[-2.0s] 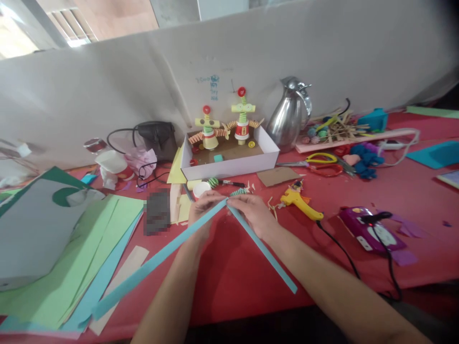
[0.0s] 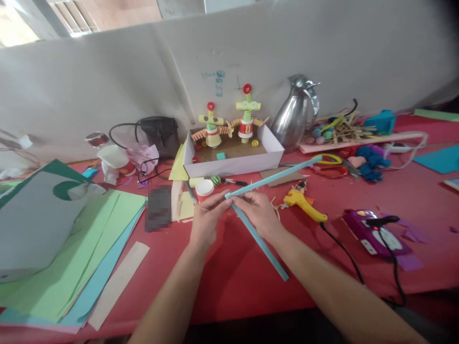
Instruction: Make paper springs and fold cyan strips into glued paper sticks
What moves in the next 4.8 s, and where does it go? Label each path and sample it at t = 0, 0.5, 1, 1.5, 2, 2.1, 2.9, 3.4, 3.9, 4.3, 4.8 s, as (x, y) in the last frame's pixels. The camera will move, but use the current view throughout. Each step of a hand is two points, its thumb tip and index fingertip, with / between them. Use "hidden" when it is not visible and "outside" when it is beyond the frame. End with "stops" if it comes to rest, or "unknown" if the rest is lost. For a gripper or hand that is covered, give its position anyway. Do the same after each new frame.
left hand: (232, 201)/(229, 191) (229, 202)/(226, 195) (228, 202)/(227, 199) (228, 201)/(227, 202) (221, 197)/(222, 199) (222, 197)/(224, 199) (227, 202)/(228, 199) (228, 202)/(229, 201) (229, 202)/(230, 201) (230, 201)/(230, 200) (225, 199)/(227, 202)
right hand: (231, 197)/(228, 199) (230, 201)/(233, 195) (229, 200)/(228, 199) (237, 191)/(234, 198) (226, 206)/(224, 198) (227, 204)/(225, 199) (230, 200)/(231, 199) (229, 202)/(231, 202) (230, 200)/(245, 195) (230, 201)/(234, 195) (231, 204)/(227, 198)

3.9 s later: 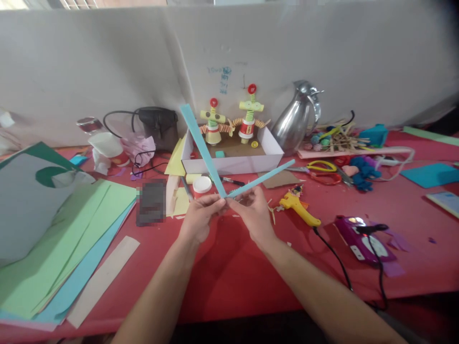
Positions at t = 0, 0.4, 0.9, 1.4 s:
left hand: (227, 201)/(227, 199) (228, 200)/(228, 198) (223, 197)/(225, 201) (224, 201)/(225, 190)
right hand: (228, 198)/(244, 195) (229, 200)/(233, 194) (230, 202)/(226, 196) (230, 204)/(220, 205)

